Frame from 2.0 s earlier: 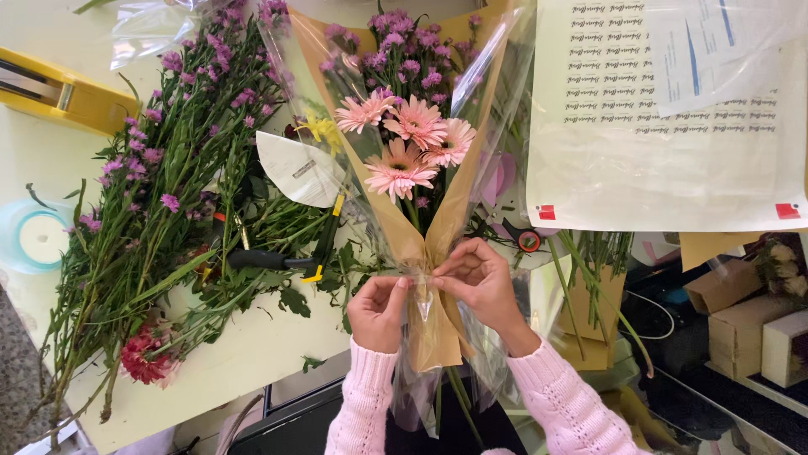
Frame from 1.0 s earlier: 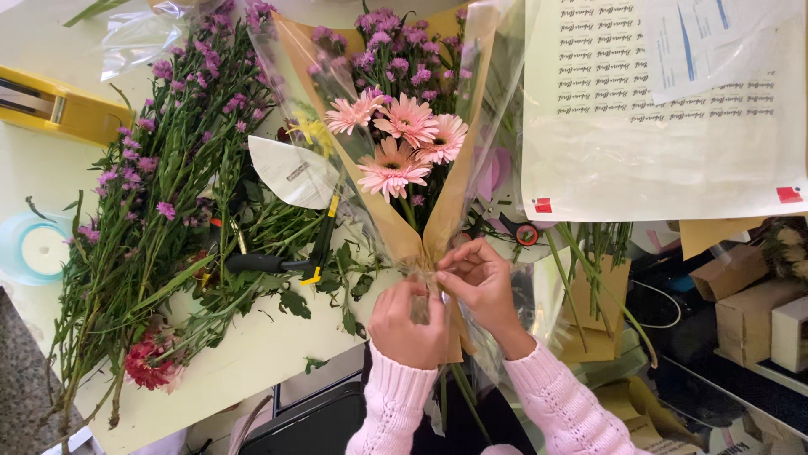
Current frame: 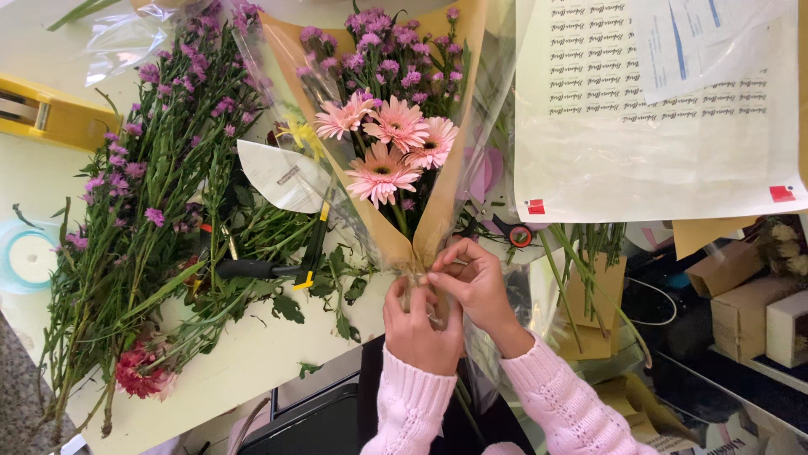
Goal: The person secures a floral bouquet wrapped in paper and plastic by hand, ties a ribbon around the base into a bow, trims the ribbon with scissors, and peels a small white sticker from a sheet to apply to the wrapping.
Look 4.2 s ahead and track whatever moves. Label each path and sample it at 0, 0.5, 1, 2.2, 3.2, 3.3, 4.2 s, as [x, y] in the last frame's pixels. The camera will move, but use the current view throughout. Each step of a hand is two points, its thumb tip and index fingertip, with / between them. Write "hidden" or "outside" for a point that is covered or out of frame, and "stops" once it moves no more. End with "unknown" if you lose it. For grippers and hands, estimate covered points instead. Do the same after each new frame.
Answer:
left hand: [448, 294]/[432, 304] [441, 296]/[434, 267] [438, 284]/[427, 265] [437, 294]/[425, 264] [418, 288]/[404, 281] [417, 287]/[405, 282] [431, 283]/[412, 275]
right hand: [429, 277]/[449, 266] [433, 279]/[453, 271] [431, 275]/[448, 269] [438, 268]/[458, 264] [431, 276]/[422, 278] [431, 274]/[427, 286] [435, 273]/[435, 275]

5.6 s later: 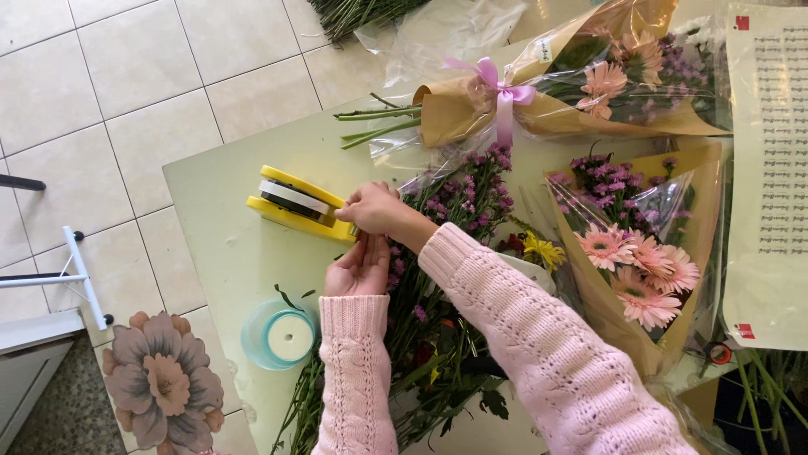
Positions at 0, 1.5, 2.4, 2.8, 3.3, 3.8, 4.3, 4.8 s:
wrapped pink gerbera bouquet: [646, 297] [646, 297] [646, 297] [646, 297] [641, 315] [622, 309] [644, 311] [640, 309]
strip of clear tape: [357, 225] [516, 283] [676, 399] [659, 387] [658, 382] [639, 378] [659, 386] [654, 389]
left hand: [359, 238]/[363, 227] [461, 255]/[416, 246] [623, 409]/[587, 405] [611, 398]/[575, 397] [627, 387]/[591, 385] [633, 383]/[610, 385] [627, 385]/[604, 385] [631, 393]/[622, 385]
right hand: [335, 213]/[340, 213] [586, 321]/[585, 317] [739, 400]/[743, 406] [725, 388]/[718, 391] [698, 385]/[691, 377] [647, 371]/[635, 372] [683, 391]/[689, 401] [688, 398]/[700, 408]

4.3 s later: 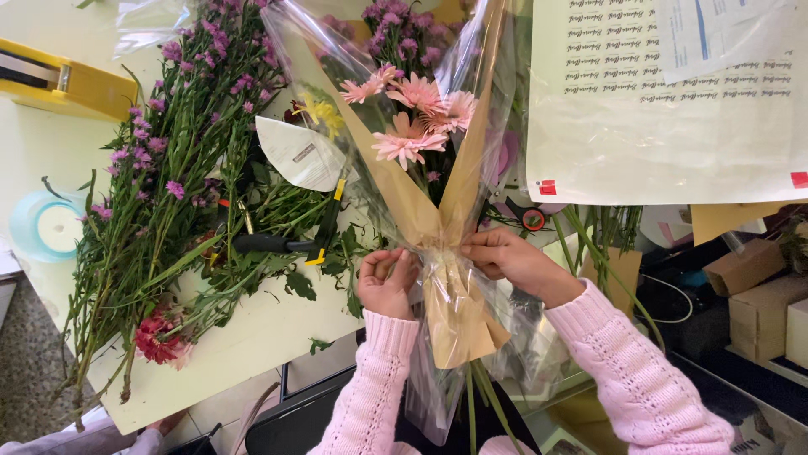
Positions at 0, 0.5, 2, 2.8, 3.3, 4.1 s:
strip of clear tape: [441, 250] [447, 257] [454, 258] [450, 259] [448, 250] [436, 267]
left hand: [408, 252]/[387, 255] [439, 267]/[432, 260] [441, 265]/[443, 263] [442, 266]/[441, 266] [437, 252]/[435, 252] [432, 270]/[416, 247]
right hand: [465, 254]/[465, 262] [462, 258]/[470, 266] [476, 255]/[477, 255] [469, 262]/[466, 243] [467, 246]/[468, 255] [448, 269]/[456, 265]

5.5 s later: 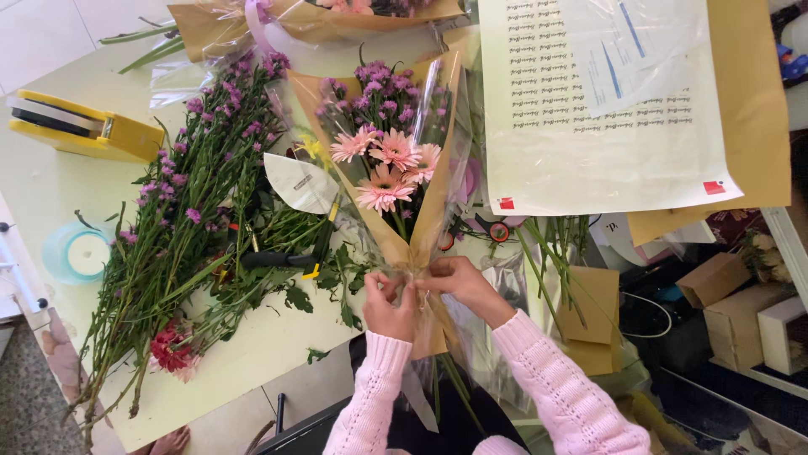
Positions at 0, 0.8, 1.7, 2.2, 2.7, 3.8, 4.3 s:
wrapped pink gerbera bouquet: [396, 205] [405, 185] [421, 172] [420, 164] [403, 152] [391, 161] [398, 172]
left hand: [414, 286]/[389, 284] [422, 266]/[408, 261] [466, 38]/[444, 29] [486, 16]/[462, 17] [336, 18]/[319, 41] [309, 26]/[308, 30] [301, 21]/[300, 8]
right hand: [413, 283]/[418, 277] [419, 258]/[429, 246] [433, 250]/[439, 242] [432, 248]/[433, 247] [439, 213]/[442, 209] [391, 216]/[402, 215] [448, 259]/[454, 240]

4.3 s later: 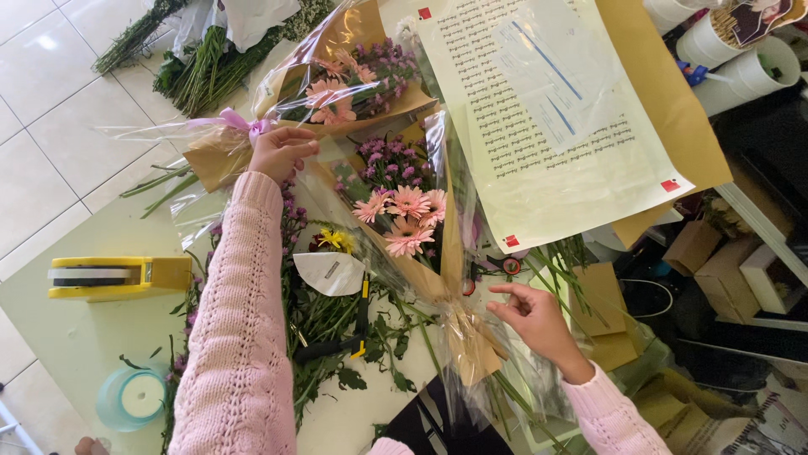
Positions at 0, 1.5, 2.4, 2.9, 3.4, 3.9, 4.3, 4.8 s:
wrapped pink gerbera bouquet: [420, 244] [431, 257] [420, 249] [423, 247] [425, 248] [421, 246] [421, 247] [455, 269]
red and black scissors: [496, 268] [496, 268] [496, 268] [479, 272] [523, 286] [549, 188] stops
pink ribbon roll: [472, 229] [472, 229] [472, 229] [472, 229] [472, 229] [465, 229] [484, 232] [541, 291]
left hand: [315, 147]/[310, 136] [452, 322]/[445, 316] [448, 314]/[429, 308] [453, 308]/[441, 305] [456, 312]/[447, 308] [447, 308]/[440, 302] [452, 307]/[444, 302] [591, 366]/[537, 302]
right hand: [491, 309]/[489, 291] [470, 310]/[469, 307] [485, 264]/[485, 257] [469, 283]/[500, 260] [522, 306]/[533, 276] [470, 259]/[468, 244] [490, 234]/[490, 233] [591, 306]/[569, 308]

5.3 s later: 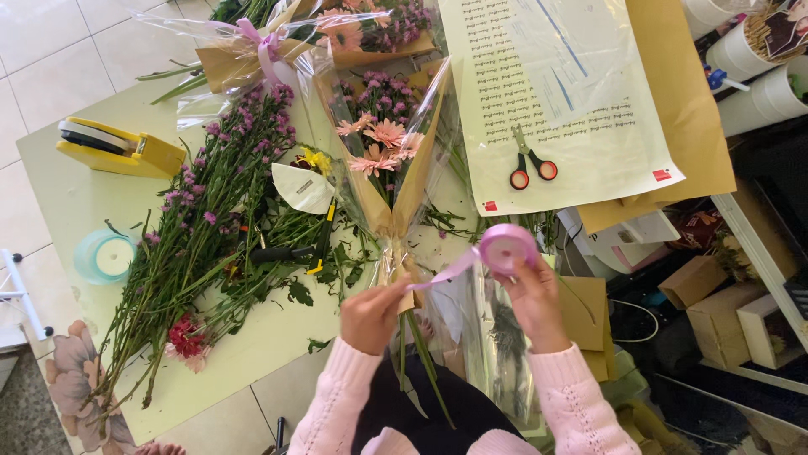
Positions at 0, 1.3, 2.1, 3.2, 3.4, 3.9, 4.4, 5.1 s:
pink ribbon roll: [508, 250] [448, 195] stops
left hand: [400, 293]/[411, 285] [365, 271]/[367, 273] [387, 244]/[379, 244] [383, 242]/[372, 233] [374, 245]/[365, 245] [337, 249]/[326, 245] [312, 260]/[295, 251] [305, 250]/[285, 238]
right hand: [514, 258]/[514, 244] [444, 289]/[446, 274] [489, 226]/[486, 225] [394, 241]/[403, 239] [390, 238]/[404, 237] [443, 240]/[444, 241] [472, 229]/[476, 226] [470, 238]/[466, 228]

